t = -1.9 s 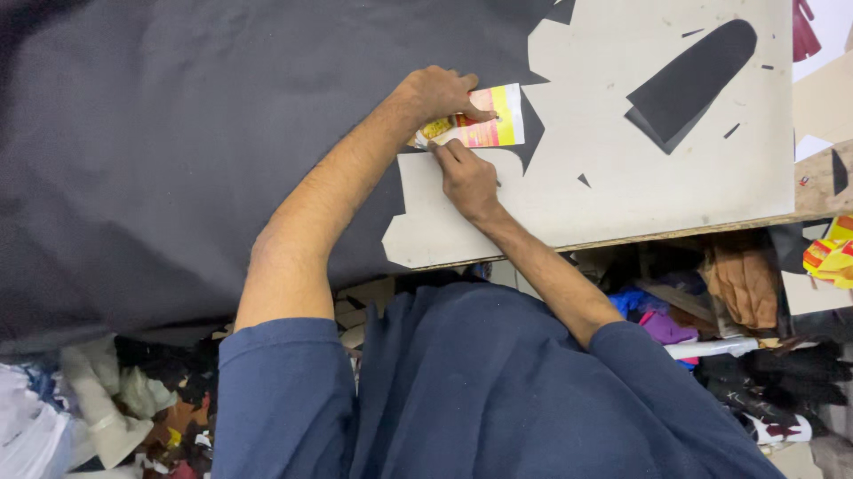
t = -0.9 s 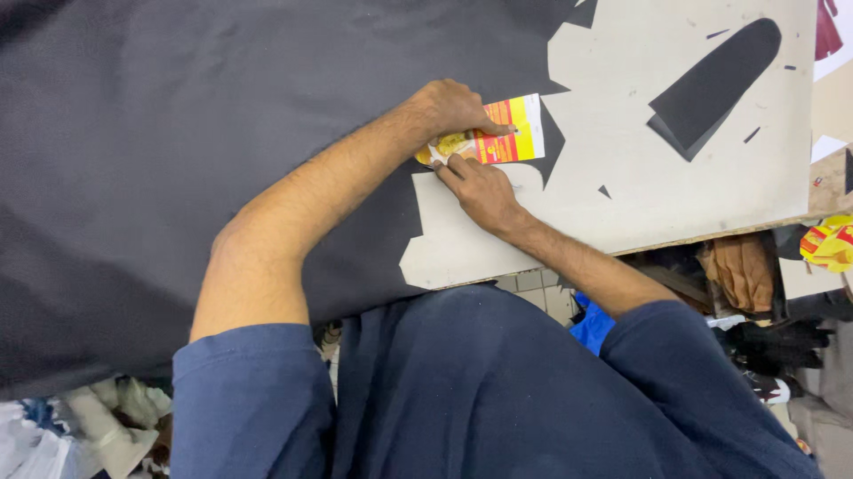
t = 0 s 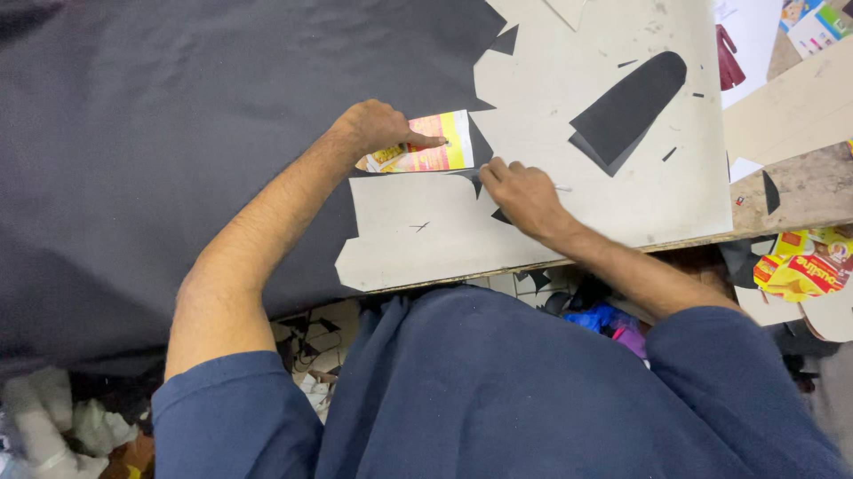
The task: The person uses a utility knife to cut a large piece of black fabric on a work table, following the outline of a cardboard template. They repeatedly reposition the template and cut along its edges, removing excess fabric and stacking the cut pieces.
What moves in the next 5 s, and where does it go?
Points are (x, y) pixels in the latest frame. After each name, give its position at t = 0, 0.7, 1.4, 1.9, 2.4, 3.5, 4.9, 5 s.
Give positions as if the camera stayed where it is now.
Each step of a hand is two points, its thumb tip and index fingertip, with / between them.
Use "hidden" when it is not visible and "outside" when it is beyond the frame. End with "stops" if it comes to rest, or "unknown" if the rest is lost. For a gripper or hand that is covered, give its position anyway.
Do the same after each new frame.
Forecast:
teal utility knife: (526, 180) (474, 124) (483, 222) (399, 108) (411, 98) (487, 184) (407, 172) (428, 169)
small forked black fabric scrap: (475, 181) (481, 211) (488, 242) stops
left hand: (400, 146)/(439, 142) (398, 153)/(449, 138) (395, 159)/(450, 131) (408, 171)/(410, 142) (407, 175)/(404, 146) (416, 141)/(431, 130) (418, 141)/(407, 137) (421, 138)/(408, 135)
right hand: (503, 189)/(496, 179) (471, 126)/(475, 109) (482, 230)/(487, 216) (378, 128)/(361, 123) (373, 141)/(368, 131) (504, 197)/(503, 198) (393, 176)/(382, 170) (403, 180)/(393, 176)

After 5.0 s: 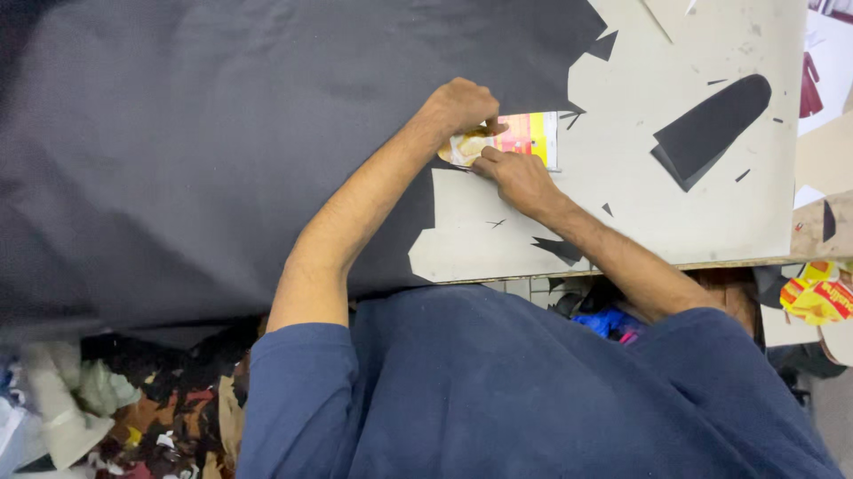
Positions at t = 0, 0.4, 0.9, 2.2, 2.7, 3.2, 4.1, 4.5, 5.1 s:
yellow and red cardboard template: (507, 140) (509, 140) (442, 33) (489, 79) (503, 83) (501, 84) (503, 86) (508, 85) (503, 94)
teal utility knife: (513, 168) (565, 148) (549, 128) (565, 83) (563, 71) (589, 98) (569, 111) (592, 120) (546, 142)
rounded black fabric piece: hidden hidden (486, 142) (684, 124) stops
left hand: (500, 135)/(485, 130) (482, 152)/(499, 116) (437, 66)/(419, 33) (512, 99)/(475, 84) (475, 120)/(475, 77) (475, 120)/(474, 78) (475, 121)/(473, 84) (474, 119)/(475, 83) (495, 77)/(525, 79)
right hand: (487, 176)/(474, 170) (551, 157)/(564, 141) (538, 143)/(556, 130) (541, 89)/(548, 77) (543, 79)/(557, 64) (580, 94)/(580, 80) (567, 115)/(565, 89) (586, 125)/(595, 102) (525, 140)/(514, 128)

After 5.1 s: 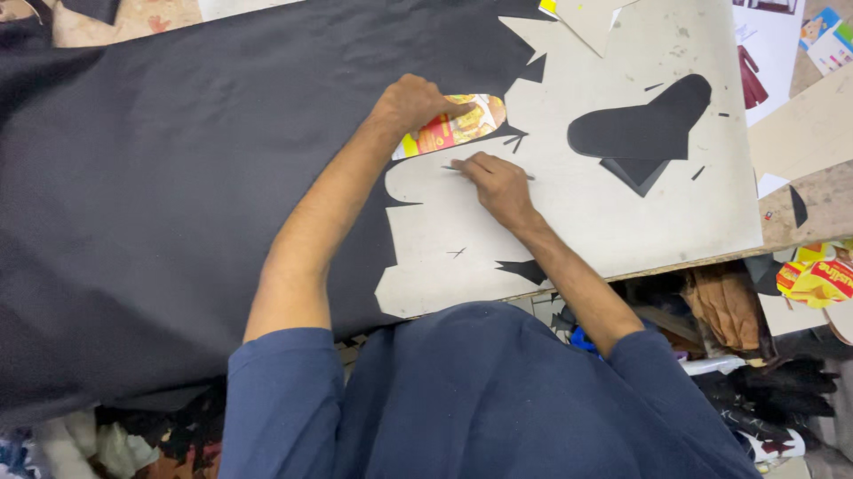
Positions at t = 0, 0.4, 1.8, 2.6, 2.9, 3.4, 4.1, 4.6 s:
teal utility knife: (490, 170) (455, 149) (573, 119) (429, 86) (436, 87) (523, 91) (517, 143) (399, 128)
left hand: (440, 112)/(469, 109) (462, 120)/(473, 114) (427, 123)/(471, 111) (435, 135)/(421, 111) (433, 145)/(417, 120) (435, 144)/(465, 101) (443, 129)/(478, 106) (413, 117)/(460, 108)
right hand: (471, 170)/(457, 162) (417, 160)/(409, 155) (535, 135)/(527, 127) (401, 100)/(394, 88) (401, 110)/(392, 93) (504, 98)/(490, 89) (522, 152)/(521, 137) (390, 133)/(396, 117)

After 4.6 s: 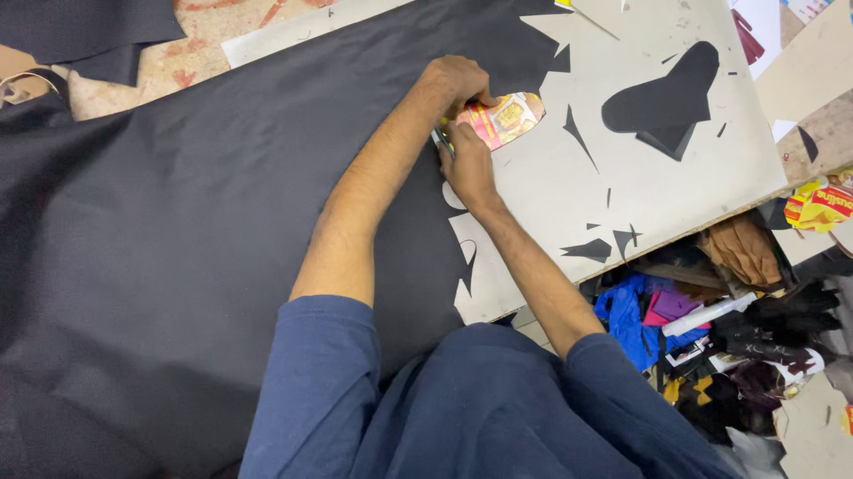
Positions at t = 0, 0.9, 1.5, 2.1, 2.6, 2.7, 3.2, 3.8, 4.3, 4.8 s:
yellow and red cardboard template: (496, 122) (493, 120) (471, 85) (442, 51) (440, 49) (436, 51) (427, 51) (443, 48) stops
teal utility knife: (444, 138) (481, 216) (525, 214) stops
rounded black fabric piece: hidden hidden (471, 121) (458, 134) (459, 130) (460, 132) (540, 155) outside outside outside
left hand: (452, 125)/(496, 109) (478, 112)/(488, 95) (457, 84)/(451, 78) (423, 60)/(413, 49) (419, 62)/(408, 49) (418, 62)/(407, 50) (415, 63)/(405, 54) (424, 56)/(412, 46) stops
right hand: (439, 144)/(444, 128) (494, 217)/(494, 193) (527, 111)/(550, 98) (519, 116)/(535, 96) (505, 101)/(518, 85) (509, 97)/(506, 92) (552, 119)/(548, 126) outside (742, 12)/outside (677, 81)/(712, 51)

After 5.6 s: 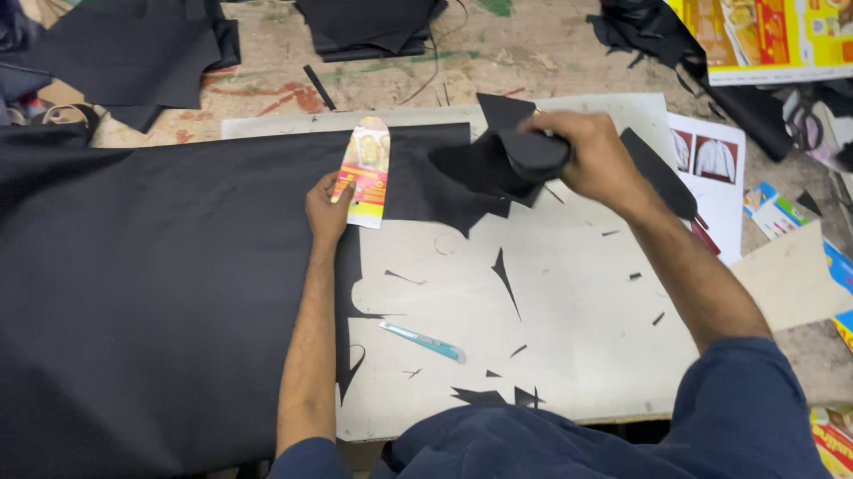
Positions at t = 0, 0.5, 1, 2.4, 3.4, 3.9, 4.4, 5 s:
yellow and red cardboard template: (364, 173) (365, 173) (365, 172) (623, 276) stops
teal utility knife: (425, 342) (425, 342) (425, 342) (518, 319) (592, 335) stops
large black fabric sheet: (173, 299) (173, 299) (173, 299) hidden (135, 318) (174, 294) (195, 334) (244, 368)
stack of rounded black fabric pieces: (513, 162) outside (383, 24) (383, 24) (383, 24) (383, 24) (383, 24) hidden
rounded black fabric piece: (477, 164) outside (377, 2) hidden hidden hidden hidden hidden
right hand: (540, 150)/(527, 126) outside (430, 144)/(420, 122) (529, 353)/(519, 329) (438, 186)/(472, 173) (441, 162)/(457, 139) (518, 295)/(533, 255) (517, 325)/(526, 301)

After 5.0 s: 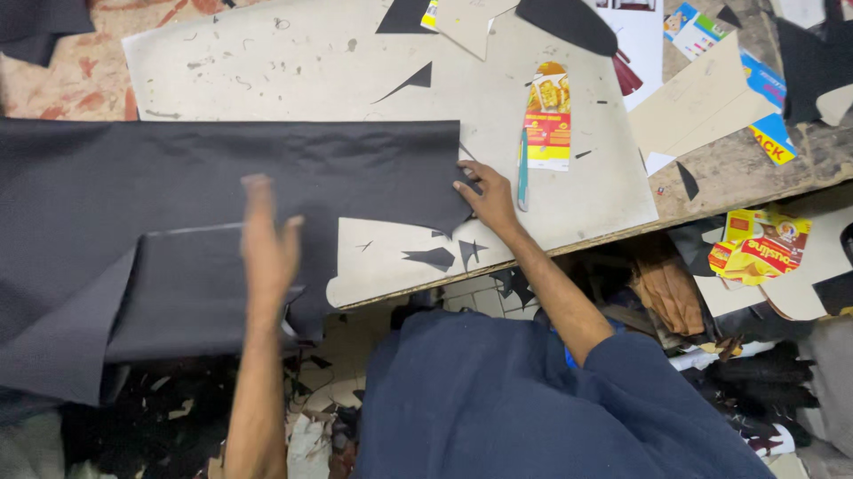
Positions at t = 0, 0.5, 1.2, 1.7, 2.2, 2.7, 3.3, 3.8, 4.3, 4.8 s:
yellow and red cardboard template: (548, 117) (548, 117) (548, 117) (547, 112) (512, 92) (404, 193) (402, 200) stops
large black fabric sheet: (180, 233) (175, 231) (184, 208) (173, 211) stops
left hand: (296, 228)/(262, 196) (417, 179)/(407, 130) (418, 215)/(415, 163) (419, 215)/(415, 162) (411, 208)/(410, 164) (358, 176)/(372, 158) (363, 223)/(367, 202) (366, 224)/(370, 199) stops
right hand: (452, 182)/(456, 158) (458, 202)/(467, 174) (477, 198)/(484, 186) (529, 154)/(579, 133) (527, 142)/(538, 119) (439, 193)/(439, 170) (443, 208)/(447, 185) (453, 229)/(456, 210) stops

